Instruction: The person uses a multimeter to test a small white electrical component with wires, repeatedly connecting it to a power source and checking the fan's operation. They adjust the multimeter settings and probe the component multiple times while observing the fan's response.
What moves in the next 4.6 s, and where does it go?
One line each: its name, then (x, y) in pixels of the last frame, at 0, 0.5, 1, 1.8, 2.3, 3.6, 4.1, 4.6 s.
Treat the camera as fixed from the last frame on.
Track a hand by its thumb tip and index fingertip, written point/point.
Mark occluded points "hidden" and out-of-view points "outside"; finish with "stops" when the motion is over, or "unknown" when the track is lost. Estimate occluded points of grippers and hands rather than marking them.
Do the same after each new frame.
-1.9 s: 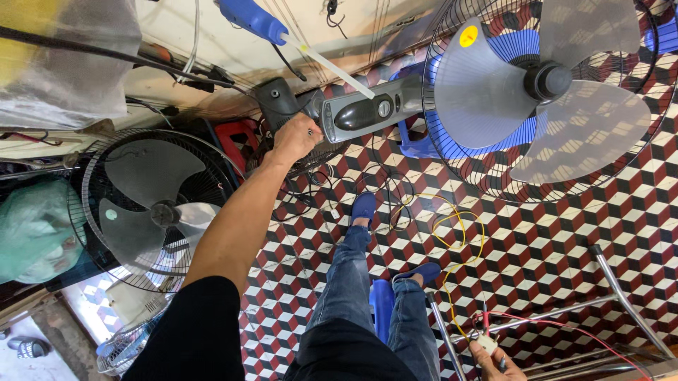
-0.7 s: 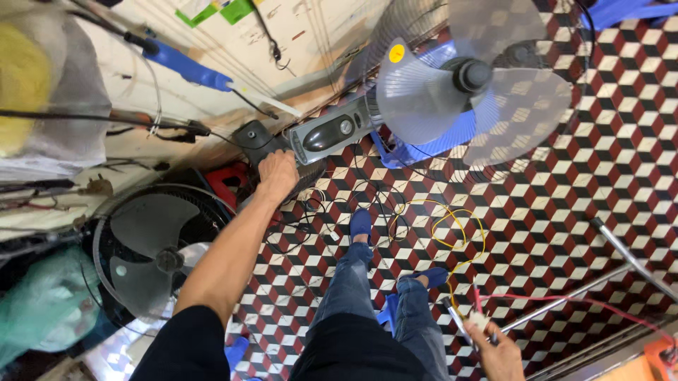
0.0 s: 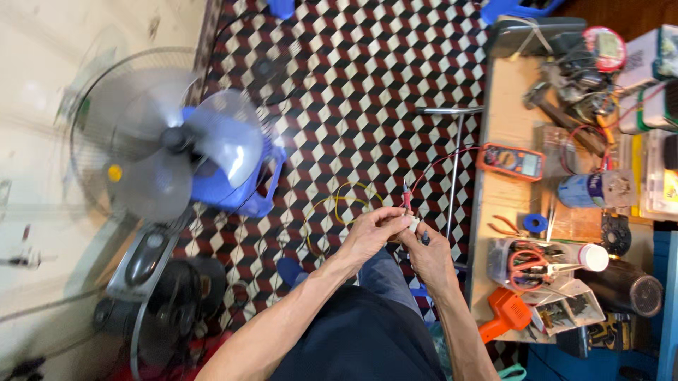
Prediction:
white plug with yellow cord: (412, 223) (481, 159) (486, 157) (494, 162) (509, 181) (503, 192) (495, 194) (483, 194)
red multimeter probe: (407, 201) (505, 167) (500, 166) (498, 179) (483, 190) (488, 186) (482, 188) (471, 184)
black multimeter probe: (424, 237) (513, 203) (514, 195) (513, 201) (488, 202) hidden hidden hidden
left hand: (405, 219)/(408, 214) (481, 147)/(481, 147) (492, 142)/(496, 148) (490, 148)/(493, 157) (509, 174)/(501, 172) (507, 175)/(497, 180) (501, 176)/(492, 180) (490, 180)/(479, 186)
right hand: (402, 228)/(397, 228) (495, 193)/(495, 166) (501, 190)/(502, 157) (500, 187)/(485, 180) (476, 195)/(467, 191) (512, 191)/(501, 190) (511, 192)/(497, 196) (545, 194)/(533, 183)

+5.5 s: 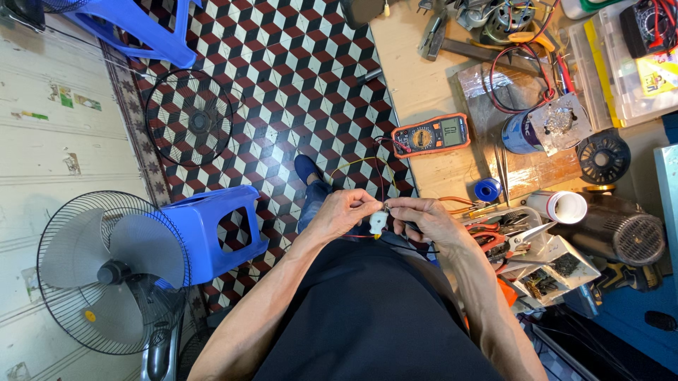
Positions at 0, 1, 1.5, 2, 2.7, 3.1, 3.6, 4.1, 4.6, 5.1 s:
white plug with yellow cord: (378, 221) (380, 226) (378, 226) (378, 223) (377, 224) (379, 225) (378, 225) (378, 224) (386, 213) (374, 201)
red multimeter probe: (364, 217) (367, 220) (366, 219) (365, 216) (365, 217) (366, 217) (365, 218) (366, 217) (379, 200) (375, 186)
left hand: (379, 204)/(377, 209) (378, 210)/(377, 213) (376, 209)/(376, 213) (377, 207)/(376, 211) (377, 208)/(375, 212) (378, 210)/(375, 213) (379, 208)/(375, 212) (380, 207)/(375, 211) (396, 198)/(388, 202) (392, 192)/(383, 194)

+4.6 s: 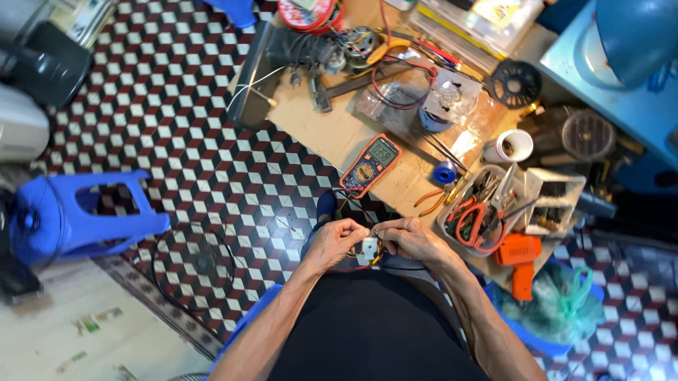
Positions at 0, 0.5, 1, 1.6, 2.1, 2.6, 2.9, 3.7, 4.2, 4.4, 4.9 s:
white plug with yellow cord: (369, 248) (354, 245) (342, 252) (334, 248) stops
red multimeter probe: (355, 242) (344, 234) (334, 239) (327, 235) stops
black multimeter probe: (381, 240) (368, 242) (357, 250) (349, 247) stops
left hand: (366, 232)/(364, 238) (360, 230)/(356, 234) (346, 237)/(342, 241) (340, 232)/(336, 235) (338, 230)/(334, 234) (340, 231)/(336, 234) stops
right hand: (384, 234)/(373, 233) (375, 239)/(366, 234) (362, 247)/(354, 239) (354, 243)/(345, 237) stops

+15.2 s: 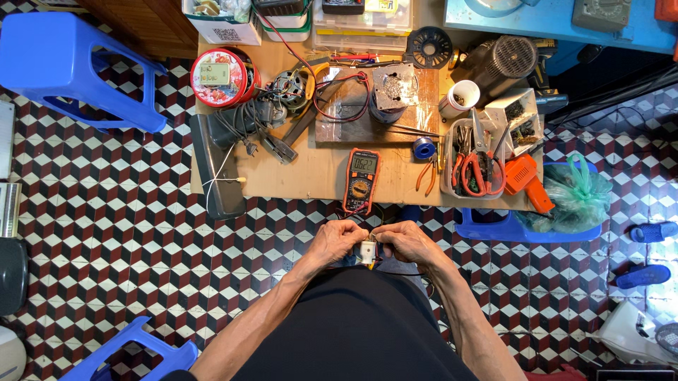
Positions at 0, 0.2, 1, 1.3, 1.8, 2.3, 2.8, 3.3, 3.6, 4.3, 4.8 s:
white plug with yellow cord: (368, 251) (368, 252) (370, 258) (369, 257) (377, 249) (462, 212) (643, 211) outside outside outside outside
red multimeter probe: (355, 242) (355, 243) (357, 249) (356, 248) (362, 240) (374, 256) (387, 274) (402, 294) (412, 277) hidden hidden
black multimeter probe: (380, 242) (381, 243) (383, 249) (383, 249) (389, 244) (388, 244) (388, 244) (387, 243) (397, 239) (524, 253) hidden
left hand: (364, 233)/(361, 240) (365, 234)/(362, 241) (367, 244)/(363, 248) (366, 244)/(363, 248) (369, 233)/(369, 239) (415, 207)/(421, 206) (576, 248)/(574, 244) (385, 251)/(391, 260) (398, 255)/(404, 255) (536, 274)/(523, 263) (509, 278)/(488, 256)
right hand: (382, 235)/(371, 234) (383, 237)/(372, 236) (383, 242)/(372, 243) (382, 241)/(371, 242) (387, 232)/(380, 240) (459, 216)/(448, 217) (645, 212)/(624, 219) outside outside/(676, 210) outside/(676, 213) outside

